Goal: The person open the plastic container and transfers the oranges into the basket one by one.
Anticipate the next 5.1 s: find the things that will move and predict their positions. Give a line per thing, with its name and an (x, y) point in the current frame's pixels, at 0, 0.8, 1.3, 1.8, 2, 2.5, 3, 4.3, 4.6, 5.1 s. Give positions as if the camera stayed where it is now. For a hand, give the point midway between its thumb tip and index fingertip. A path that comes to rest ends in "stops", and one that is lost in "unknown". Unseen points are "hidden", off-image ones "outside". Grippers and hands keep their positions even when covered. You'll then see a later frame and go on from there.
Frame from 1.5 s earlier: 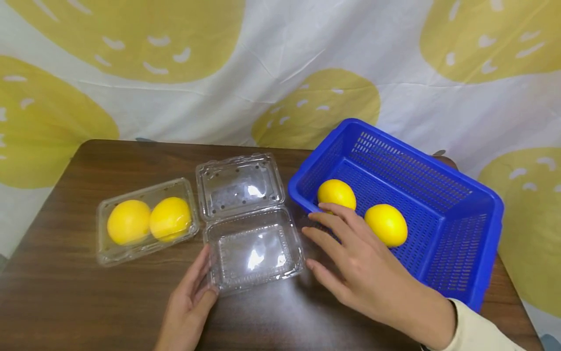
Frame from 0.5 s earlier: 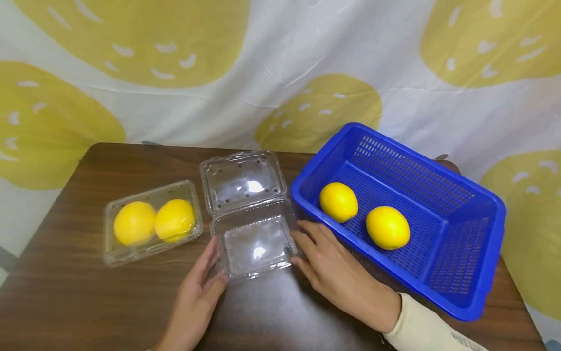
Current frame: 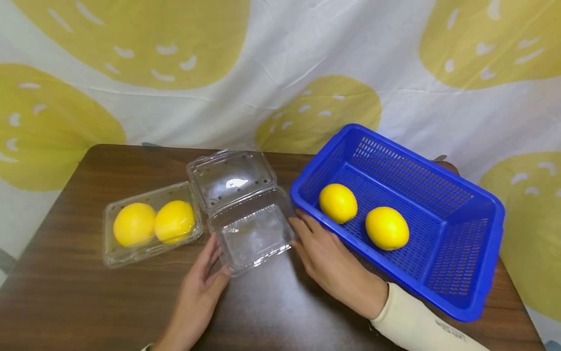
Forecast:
empty clear plastic clamshell container: (243, 213) (236, 199) (242, 203) stops
clear plastic clamshell container with oranges: (153, 223) (153, 223) (153, 223) (153, 223) (153, 223) (147, 237) (148, 258) (227, 319) (244, 310) (261, 285)
yellow orange: (134, 225) (134, 225) (134, 225) (134, 225) (134, 225) (125, 239) (124, 259) (201, 311) (221, 298) (240, 276)
left hand: (231, 246) (212, 252) (182, 230) (185, 227) (184, 228) (181, 239) (182, 262) (255, 336) (267, 323) (279, 294)
right hand: (293, 226) (285, 224) (283, 232) (282, 239) (279, 242) (271, 257) (257, 280) (270, 300) (284, 291) (299, 273)

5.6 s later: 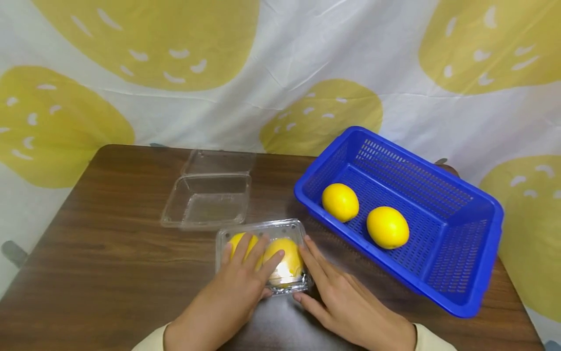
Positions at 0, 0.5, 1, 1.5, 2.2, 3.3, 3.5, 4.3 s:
clear plastic clamshell container with oranges: (262, 258) (265, 247) (266, 244) (268, 244) (269, 242) (272, 256) stops
yellow orange: (245, 251) (247, 238) (247, 237) (250, 255) stops
left hand: (279, 267) (279, 255) (282, 254) (284, 252) (301, 251) (306, 261) (304, 261) (300, 257)
right hand: (300, 265) (303, 252) (301, 252) (303, 253) (309, 251) (313, 265) stops

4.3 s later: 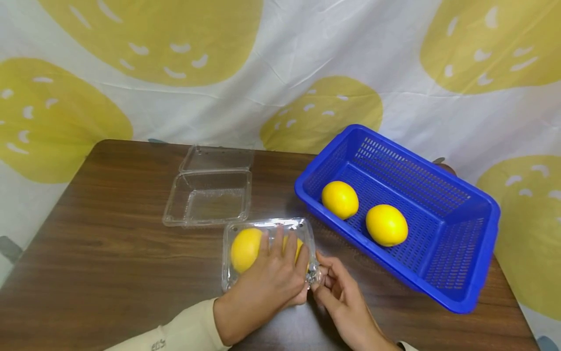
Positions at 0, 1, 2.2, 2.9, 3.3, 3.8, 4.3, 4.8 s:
left hand: (300, 254) (310, 257) (258, 270) (249, 270) stops
right hand: (313, 264) (316, 266) (319, 261) (319, 261) (315, 266) (289, 288) (273, 291) (258, 298)

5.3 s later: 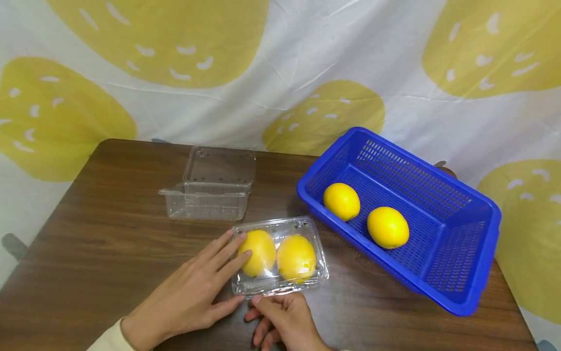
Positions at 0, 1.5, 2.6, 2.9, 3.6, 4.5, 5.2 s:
clear plastic clamshell container with oranges: (280, 256) (280, 253) (280, 253) (280, 251) (282, 249) (272, 245) (262, 240)
left hand: (252, 269) (253, 269) (256, 264) (256, 266) (253, 257) (232, 202) (216, 190)

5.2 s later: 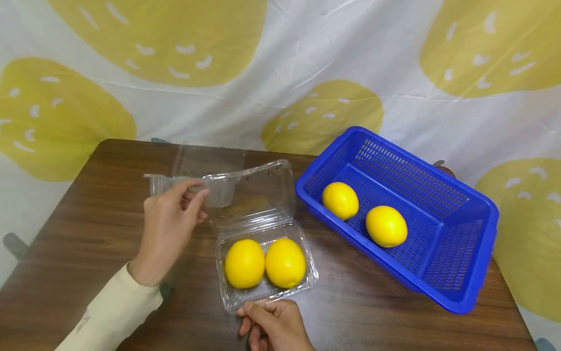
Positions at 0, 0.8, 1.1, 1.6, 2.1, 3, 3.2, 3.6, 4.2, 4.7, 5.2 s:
yellow orange: (245, 263) (245, 263) (245, 263) (245, 263) (245, 263) (250, 259) (249, 258) (249, 256) (247, 254) (260, 241) (284, 234)
left hand: (215, 189) (210, 207) (214, 224) (219, 239) (228, 253) (231, 261) (233, 265) (233, 270) stops
right hand: (245, 303) (241, 319) (243, 320) (249, 302) (255, 270) (249, 263) (247, 263) (248, 262) (248, 260) (262, 253) (286, 245)

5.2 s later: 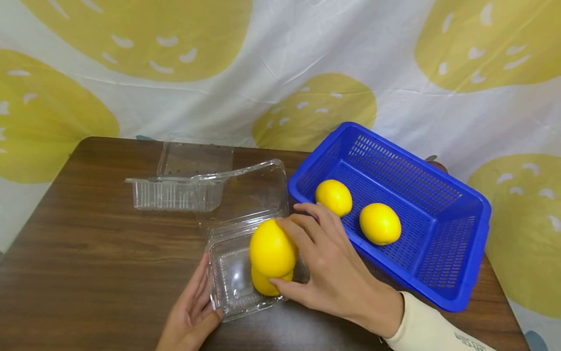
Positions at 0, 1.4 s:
yellow orange: (273, 249) (327, 206)
right hand: (278, 248) (330, 207)

